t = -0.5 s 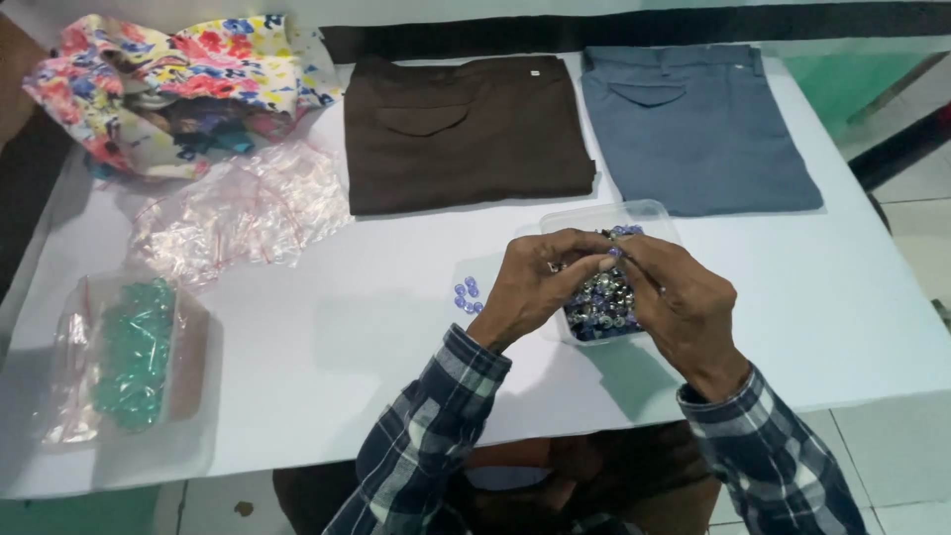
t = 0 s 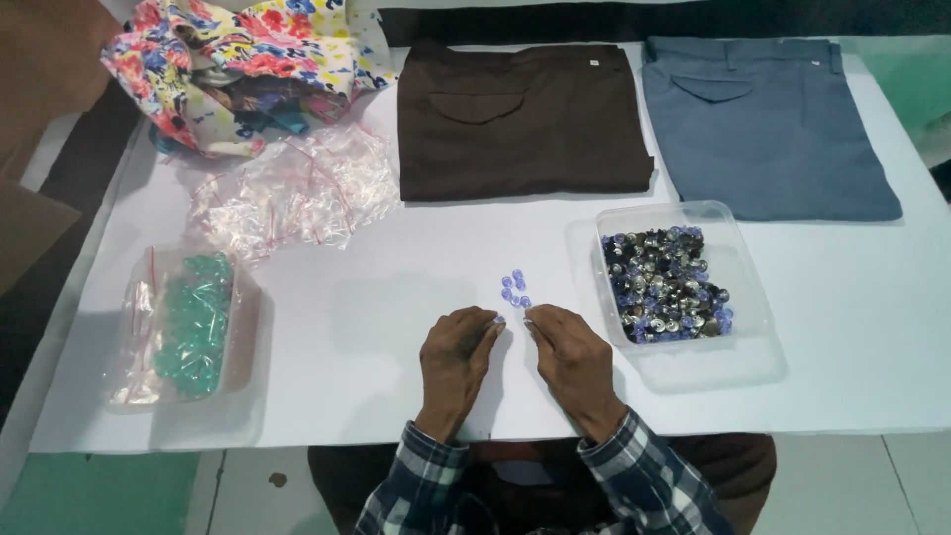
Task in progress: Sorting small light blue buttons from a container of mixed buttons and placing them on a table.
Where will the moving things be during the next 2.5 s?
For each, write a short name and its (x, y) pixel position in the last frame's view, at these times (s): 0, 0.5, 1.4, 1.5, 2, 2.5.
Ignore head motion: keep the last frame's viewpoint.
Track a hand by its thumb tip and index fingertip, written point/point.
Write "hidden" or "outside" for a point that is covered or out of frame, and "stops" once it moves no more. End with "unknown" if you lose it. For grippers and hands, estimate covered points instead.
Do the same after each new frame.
left hand: (500, 324)/(498, 315) (509, 325)/(507, 319) (503, 320)/(502, 315) (503, 323)/(500, 312) (507, 314)/(508, 297) (509, 323)/(505, 299)
right hand: (532, 323)/(526, 317) (535, 319)/(534, 308) (524, 312)/(521, 297) (524, 314)/(522, 294) (518, 316)/(520, 287) (522, 323)/(529, 287)

